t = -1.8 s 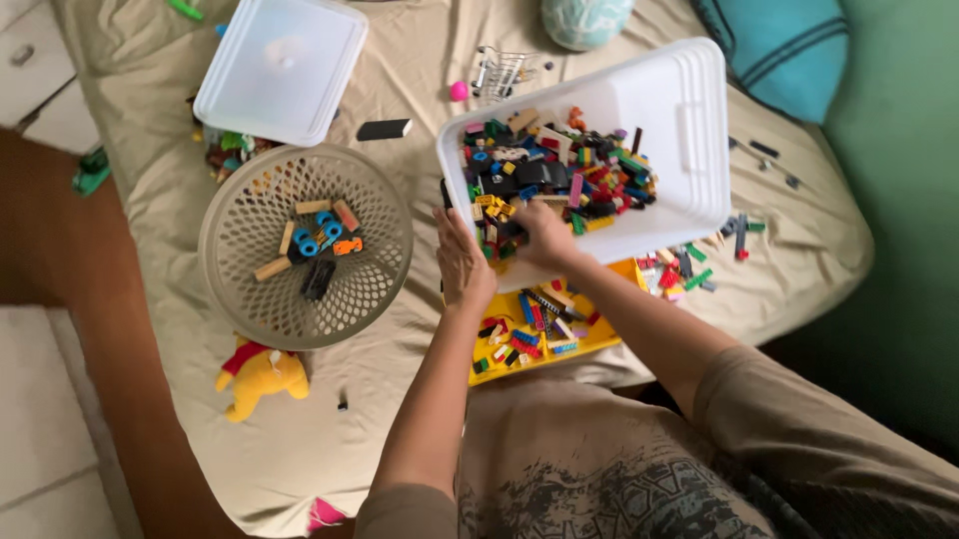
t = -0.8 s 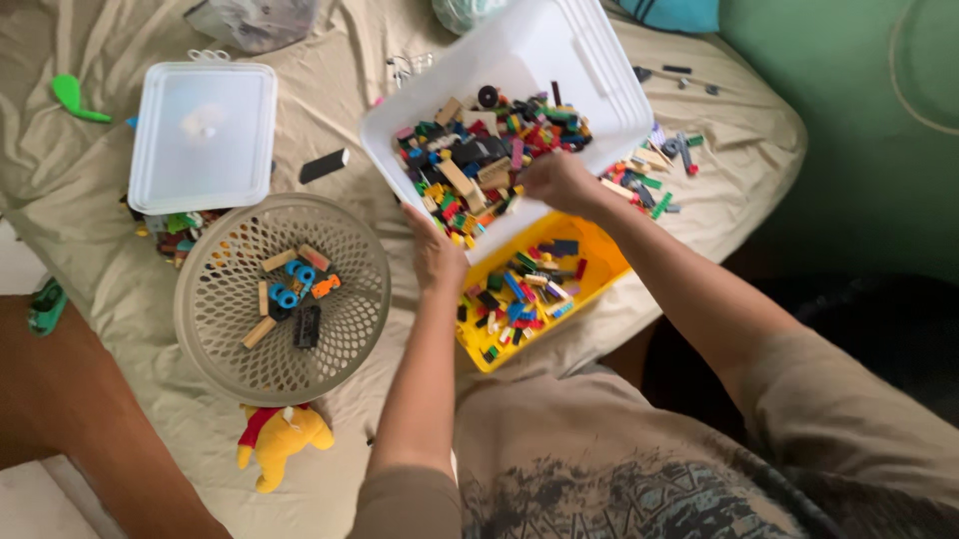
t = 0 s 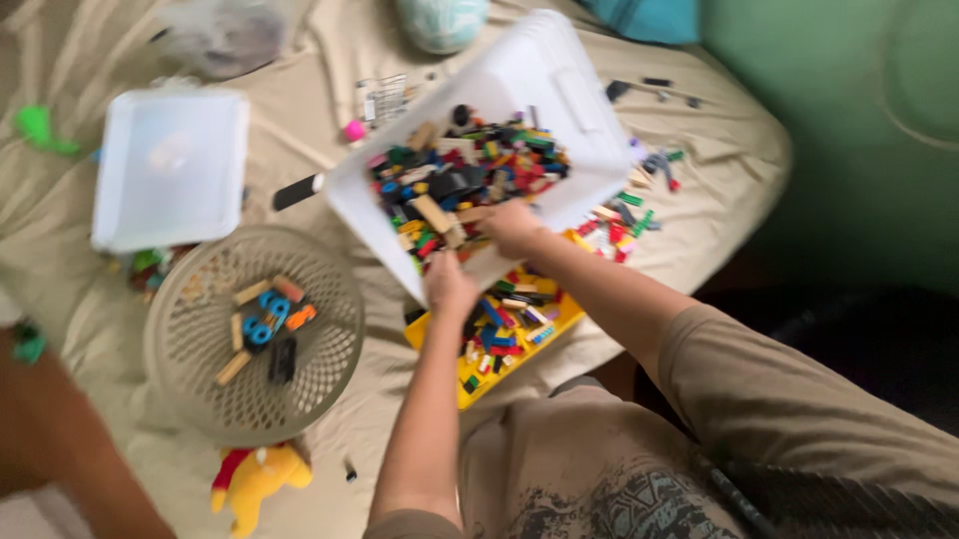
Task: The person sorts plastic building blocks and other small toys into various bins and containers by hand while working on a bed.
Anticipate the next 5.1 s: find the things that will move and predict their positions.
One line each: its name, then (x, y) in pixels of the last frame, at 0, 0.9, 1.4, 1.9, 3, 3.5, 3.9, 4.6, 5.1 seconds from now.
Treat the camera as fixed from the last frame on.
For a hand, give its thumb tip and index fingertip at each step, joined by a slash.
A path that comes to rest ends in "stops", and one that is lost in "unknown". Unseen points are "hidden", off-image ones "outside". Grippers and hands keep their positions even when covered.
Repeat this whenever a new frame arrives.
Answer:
large white plastic bin: (479, 162) (448, 118) (450, 99) stops
handful of wooden blocks: hidden hidden hidden hidden (549, 200) (574, 189) (576, 196) (474, 245) (323, 351)
left hand: (464, 270)/(456, 257) (437, 202)/(431, 199) (452, 181)/(447, 160) (594, 216)/(584, 205) (566, 202)/(554, 206) (586, 193)/(572, 187) (585, 200)/(577, 195) (480, 242)/(478, 237) (310, 349)/(311, 349)
right hand: (504, 246)/(491, 235) (647, 216)/(642, 206) (634, 219)/(649, 206) (622, 220)/(620, 216) (613, 202)/(610, 196) (637, 193)/(639, 169) (638, 195)/(649, 179) (508, 270)/(488, 226) (454, 342)/(432, 305)

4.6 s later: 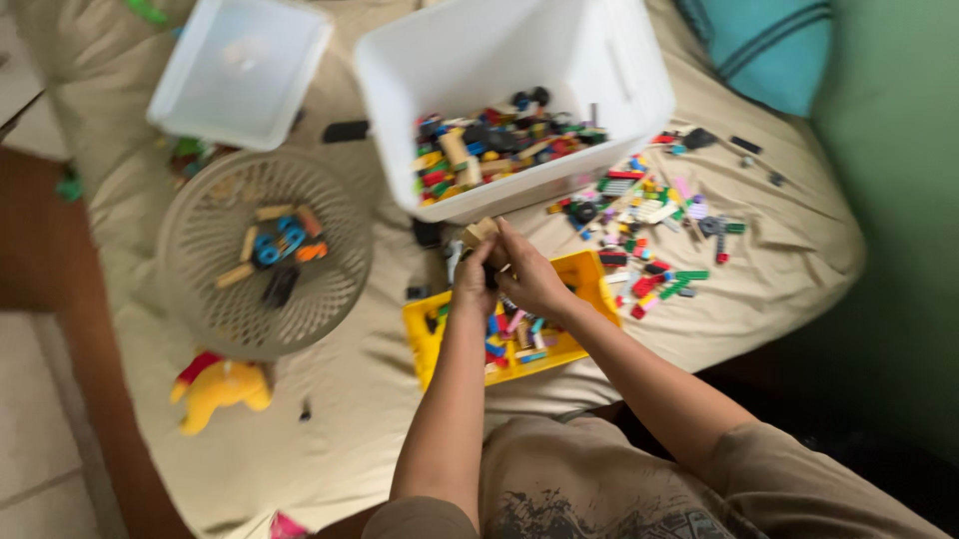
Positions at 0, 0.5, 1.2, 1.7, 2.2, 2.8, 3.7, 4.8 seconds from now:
silver toy car: (454, 259) (454, 259) (454, 259) (473, 251) (485, 260) (597, 208) (555, 206) (403, 270)
handful of wooden blocks: (481, 237) (317, 281) (321, 261) (323, 248) stops
black toy wheel: (709, 226) (709, 226) (709, 226) (709, 226) (709, 226) (709, 226) hidden (586, 198)
black wheel piece with blue hub: (698, 139) (698, 139) (698, 139) (698, 139) (698, 139) (698, 139) (680, 146) (596, 192)
left hand: (491, 235)/(492, 230) (305, 276)/(306, 276) (317, 230)/(326, 235) (482, 246)/(476, 242) (489, 270)/(470, 249) (589, 194)/(607, 194) (557, 208)/(559, 195) (403, 262)/(406, 254)
right hand: (505, 272)/(501, 223) (432, 319)/(425, 277) (527, 291)/(530, 271) (618, 257)/(618, 245) (618, 257)/(614, 244) (662, 218)/(663, 212) (683, 152)/(689, 137) (572, 207)/(589, 191)

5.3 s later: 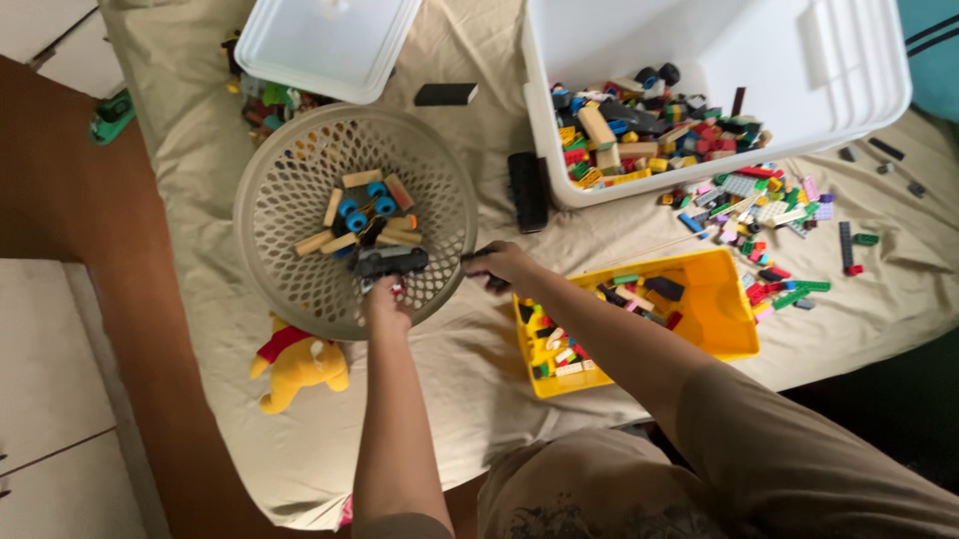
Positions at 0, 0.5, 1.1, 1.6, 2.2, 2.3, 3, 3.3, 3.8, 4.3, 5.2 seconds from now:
yellow plastic box: (635, 322) (635, 322) (635, 322) (635, 322) (625, 318) (622, 308) (623, 322) (623, 322) (616, 322) (663, 327) (630, 252)
black toy wheel: (474, 265) (395, 221) stops
black wheel piece with blue hub: (491, 279) (409, 192) stops
left hand: (390, 274)/(390, 279) (468, 243)/(468, 241) (583, 298)/(578, 275) (492, 232)/(486, 221) (510, 283)/(515, 276) (497, 270)/(502, 264) (406, 404)/(399, 393) (413, 284)/(401, 248) (559, 302)/(553, 272) (485, 256)/(487, 249) (580, 254)/(563, 224)
right hand: (465, 264)/(470, 268) (604, 214)/(604, 207) (676, 219)/(673, 207) (543, 242)/(529, 235) (575, 293)/(567, 280) (572, 275)/(569, 272) (628, 262)/(625, 263) (624, 272)/(625, 273) (620, 274)/(623, 276) (605, 233)/(600, 212) (753, 271)/(797, 250)

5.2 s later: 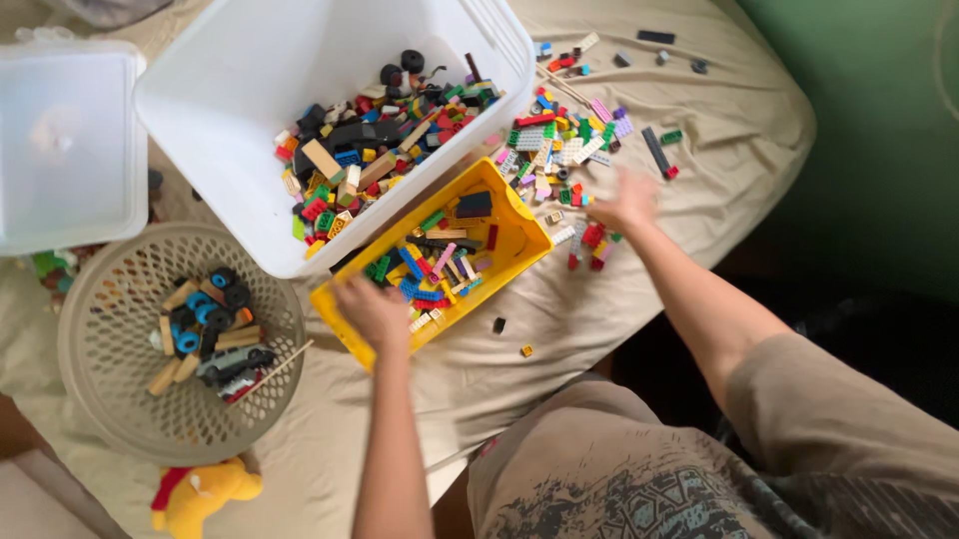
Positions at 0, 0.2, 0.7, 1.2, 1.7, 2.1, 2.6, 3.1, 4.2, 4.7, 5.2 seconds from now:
yellow plastic box: (435, 264) (413, 271) (413, 271) (413, 271) (413, 271) (413, 271) (413, 271) (413, 271) (413, 271) (413, 271) (397, 269)
handful of green and red bricks: (603, 216) (603, 216) (580, 215) (494, 205) (474, 249) (474, 249) (474, 249) hidden hidden hidden hidden
handful of mixed plastic bricks: (562, 142) (562, 142) (562, 142) (562, 142) (562, 142) (540, 144) (541, 145) (458, 244) (417, 254) (417, 254) hidden
left hand: (387, 286)/(354, 266) (495, 310)/(491, 295) (527, 341)/(530, 336) (427, 307)/(406, 280) (452, 250)/(454, 248) (363, 300)/(361, 303) (423, 273)/(413, 258) (404, 243)/(401, 257) (234, 342)/(237, 348) (261, 323)/(280, 340) (389, 310)/(348, 309)
right hand: (585, 212)/(622, 171) (567, 236)/(618, 192) (566, 224)/(570, 217) (486, 234)/(484, 229) (554, 164)/(561, 129) (517, 183)/(529, 118) (539, 156)/(542, 141) (479, 267)/(461, 225) (533, 176)/(522, 164) (469, 238)/(459, 216) (525, 229)/(505, 182)

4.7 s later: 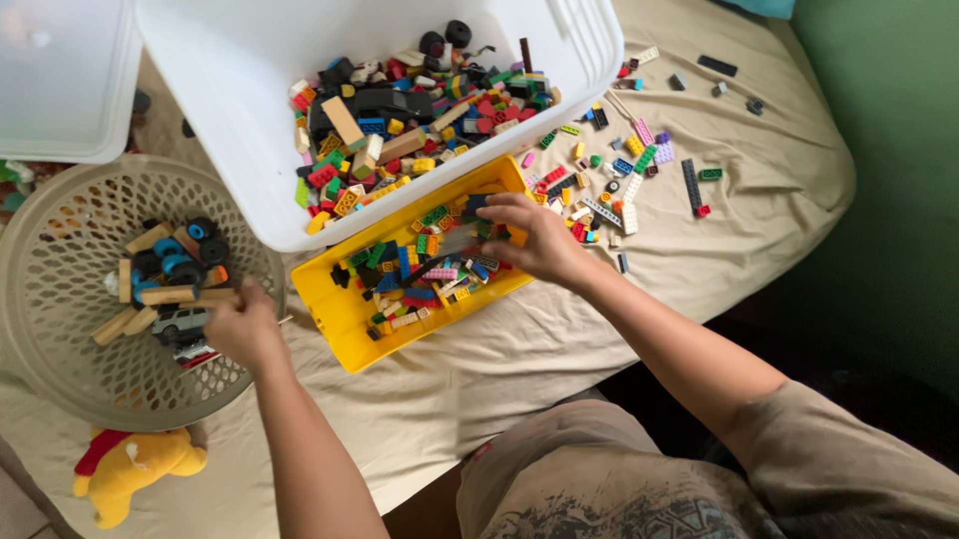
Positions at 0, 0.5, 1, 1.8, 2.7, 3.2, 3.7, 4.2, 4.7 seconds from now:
large white plastic bin: (378, 93) (378, 93) (378, 93) (378, 93) (378, 93) (378, 93) (378, 93) (378, 93) (488, 125)
yellow plastic box: (423, 262) (414, 259) (428, 287) stops
thin wooden stick: (623, 111) (623, 111) (623, 111) (623, 111) (623, 111) (637, 106) (701, 73) (153, 228) hidden
left hand: (245, 282)/(263, 305) (392, 296)/(347, 286) (408, 281)/(371, 268) (434, 267)/(415, 256) (443, 276)/(435, 267) (439, 266)/(434, 260) (455, 257)/(450, 249) (294, 276)/(325, 261) (284, 284)/(233, 266)
right hand: (501, 241)/(496, 215) (550, 237)/(541, 182) (556, 199)/(559, 181) (556, 167)/(557, 138) (557, 218)/(560, 201) (643, 138)/(634, 122) (696, 81)/(689, 70) (401, 335)/(380, 306) (460, 290)/(447, 257)

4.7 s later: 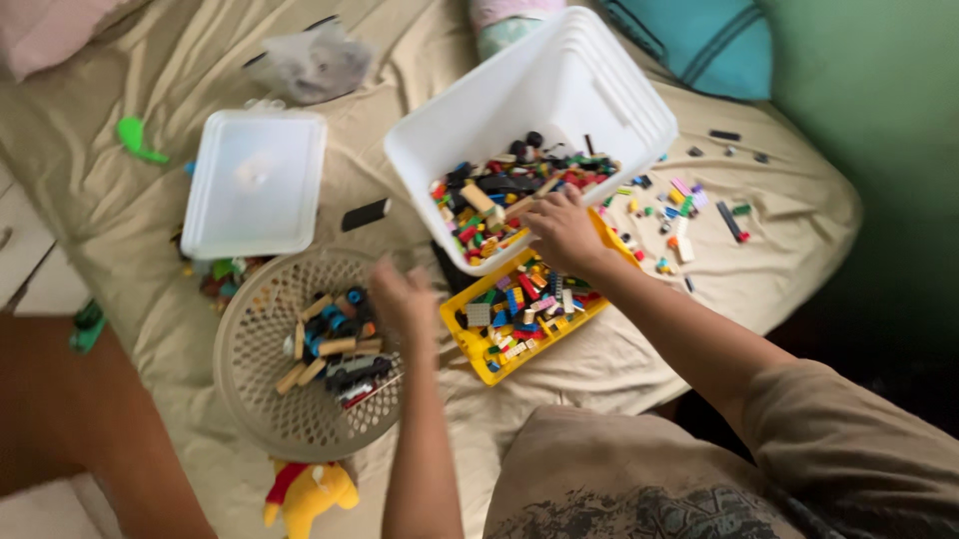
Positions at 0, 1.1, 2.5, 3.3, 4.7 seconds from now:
large white plastic bin: (532, 142) (498, 117) (426, 58) (435, 55) (435, 55)
wooden block: hidden hidden (461, 205) (461, 205) (449, 229)
left hand: (415, 271)/(386, 259) (468, 215)/(436, 222) (381, 171)/(372, 172) (509, 261)/(484, 247) (458, 238)/(426, 237)
right hand: (534, 247)/(522, 221) (561, 180)/(552, 170) (487, 120)/(477, 102) (531, 212)/(524, 191) (596, 202)/(597, 192)

